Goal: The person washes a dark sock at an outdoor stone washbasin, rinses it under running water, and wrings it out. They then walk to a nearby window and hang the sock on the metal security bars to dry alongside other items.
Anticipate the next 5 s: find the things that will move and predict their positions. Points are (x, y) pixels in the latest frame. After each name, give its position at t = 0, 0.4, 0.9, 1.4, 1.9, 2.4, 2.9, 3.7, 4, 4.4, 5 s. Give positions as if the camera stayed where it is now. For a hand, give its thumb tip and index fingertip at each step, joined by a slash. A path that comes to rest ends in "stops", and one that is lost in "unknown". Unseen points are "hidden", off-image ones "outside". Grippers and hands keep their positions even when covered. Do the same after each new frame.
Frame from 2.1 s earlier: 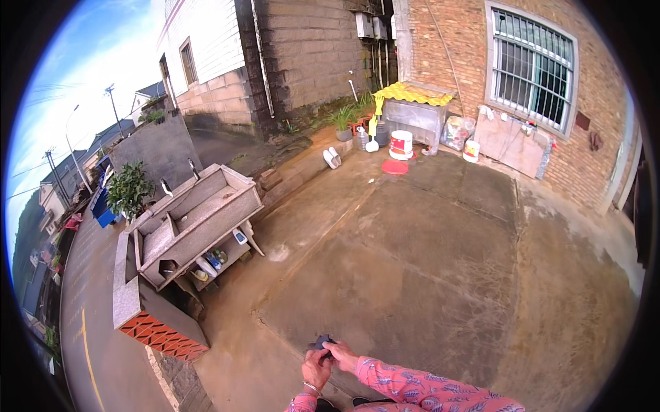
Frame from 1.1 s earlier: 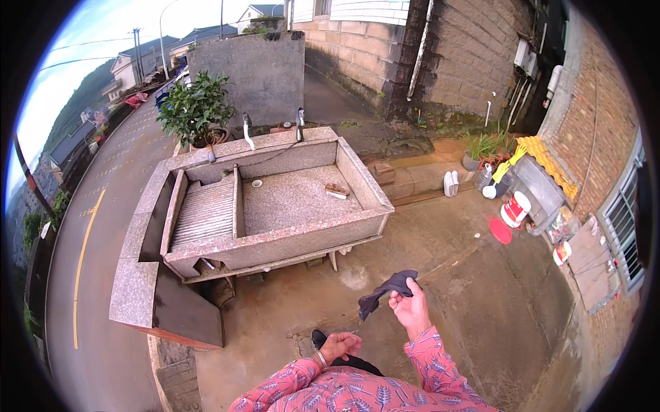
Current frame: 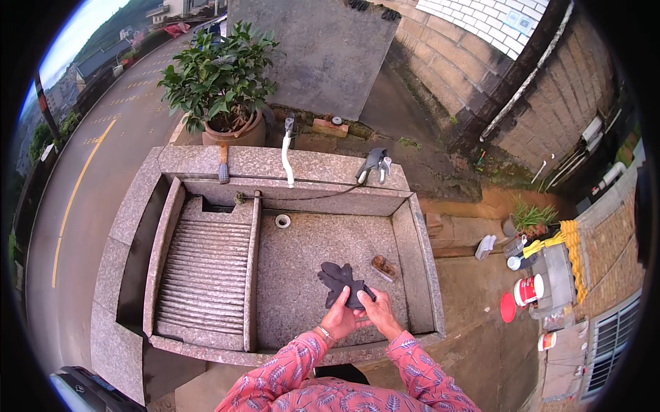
dark sock: (343, 284) (329, 275) (346, 241) (355, 221) (358, 212) (353, 209) (356, 209) (359, 210) (356, 218) (340, 247) (329, 273)
left hand: (344, 289)/(361, 298) (323, 265)/(335, 263) (343, 233)/(353, 232) (351, 213)/(362, 214) (336, 228)/(339, 236) (341, 213)/(345, 218) (337, 285)/(343, 286) (341, 262)/(348, 264) (328, 233)/(336, 247) (344, 227)/(349, 230) (255, 224)/(253, 218)
right hand: (360, 292)/(356, 295) (361, 263)/(357, 267) (372, 165)/(375, 148) (373, 206)/(364, 219) (366, 203)/(362, 200) (367, 196)/(364, 197) (368, 194)/(367, 197) (367, 197)/(367, 197) (366, 207)/(364, 207) (343, 224)/(347, 225) (350, 268)/(355, 256)

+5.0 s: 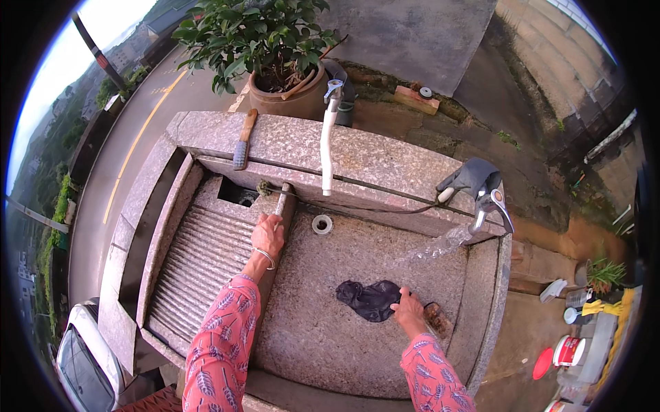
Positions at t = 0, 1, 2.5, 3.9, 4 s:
dark sock: (369, 299) (369, 296) (373, 294) (315, 304) (315, 304)
drain plug on a cord: (264, 187) (318, 224) (324, 217) hidden hidden
left hand: (279, 228)/(279, 220) (312, 229)/(309, 226) (326, 230)/(319, 215) (253, 215)/(267, 210) (259, 205)/(274, 204)
right hand: (394, 307)/(406, 292) (396, 305)/(407, 293) (395, 305)/(406, 293) (300, 205)/(291, 206) (303, 201)/(296, 203)

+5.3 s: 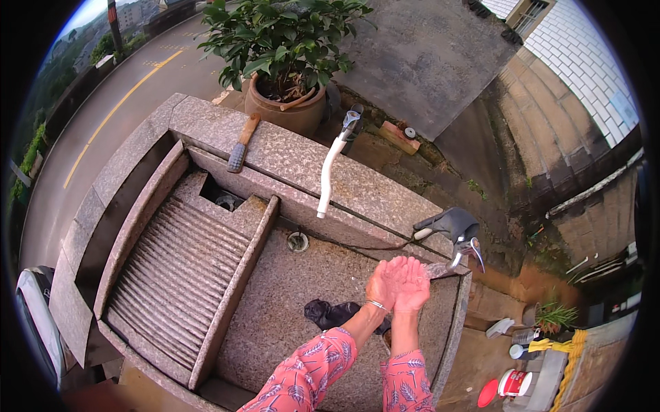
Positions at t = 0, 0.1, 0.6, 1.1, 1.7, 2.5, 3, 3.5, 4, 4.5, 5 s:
left hand: (383, 260)/(401, 257) (376, 261)/(395, 257) (209, 238)/(218, 232) (369, 275)/(381, 274) (388, 255)/(406, 256) (206, 258)/(212, 250) (297, 352)/(299, 347) (353, 386)/(354, 380) (413, 279)/(415, 249) (437, 290)/(459, 274) (432, 396)/(439, 385)
right hand: (427, 274)/(420, 263) (423, 273)/(416, 263) (266, 216)/(258, 216) (423, 293)/(413, 280) (434, 268)/(424, 257) (279, 282)/(280, 274) (323, 400)/(323, 394) outside outside outside outside

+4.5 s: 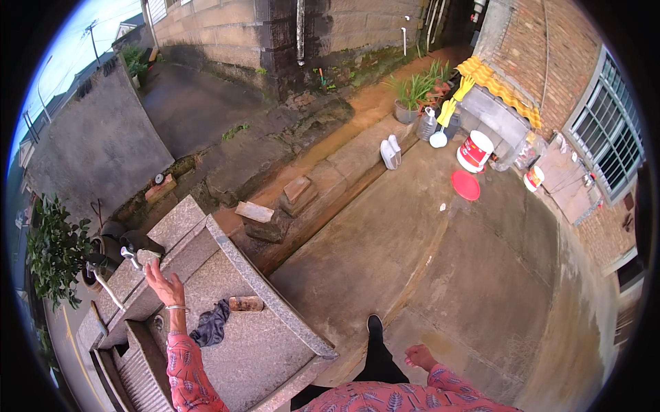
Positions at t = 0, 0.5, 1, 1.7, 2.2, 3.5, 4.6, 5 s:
left hand: (169, 274)/(153, 260) (337, 292)/(328, 281) (317, 248)/(317, 248) (325, 196)/(327, 201) (301, 165)/(302, 171) (199, 86)/(200, 89) (185, 94)/(186, 96) (173, 89)/(175, 92)
right hand: (409, 354)/(406, 358) (439, 269)/(434, 269) (408, 181)/(406, 183) (379, 111)/(378, 114) (299, 88)/(298, 91) (208, 63)/(209, 64) (102, 69)/(99, 70) (101, 73)/(98, 76)

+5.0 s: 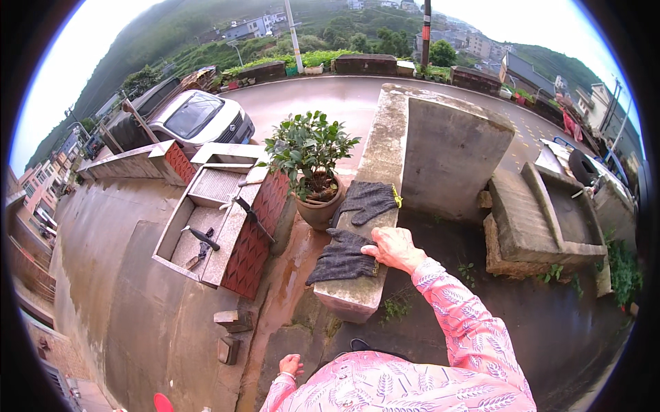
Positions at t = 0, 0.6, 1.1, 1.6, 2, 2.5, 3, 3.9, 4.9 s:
dark work glove: (343, 257) (357, 203) (374, 198) (377, 189) (293, 224) (270, 314) (308, 326) (197, 335) (155, 280)
dark work glove with yellow cuff: (369, 200) (363, 181) (371, 190) (367, 187) (270, 237) (250, 326) (289, 335) (186, 334) (150, 277)
left hand: (298, 357)/(299, 356) (301, 371)/(303, 371) (301, 375)/(302, 374) (296, 397)/(297, 397) outside outside unknown
right hand: (368, 252)/(381, 243) (377, 175)/(387, 179) (397, 187)/(408, 185) (386, 176)/(396, 174) (267, 233)/(276, 224) (242, 324)/(243, 315) (274, 336)/(274, 328) (181, 337)/(183, 333) (146, 274)/(148, 273)

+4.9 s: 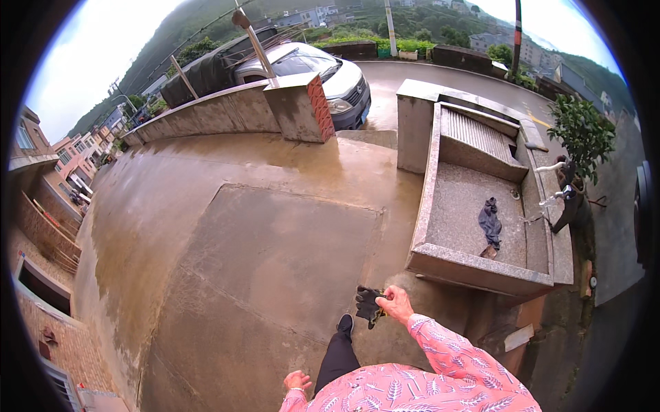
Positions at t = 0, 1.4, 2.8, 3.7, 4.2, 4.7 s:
dark work glove: (369, 306) (457, 143) (461, 127) stops
dark work glove with yellow cuff: (371, 303) (457, 142) (458, 127) stops
left hand: (300, 370)/(303, 369) (455, 122)/(460, 130) (454, 161)/(456, 163) (461, 193)/(460, 197) (493, 199)/(486, 211) (495, 204)/(495, 212)
right hand: (380, 299)/(388, 297) (445, 126)/(450, 132) (419, 146)/(422, 150) (487, 235)/(490, 238) (487, 196)/(491, 198) (502, 224)/(502, 229)

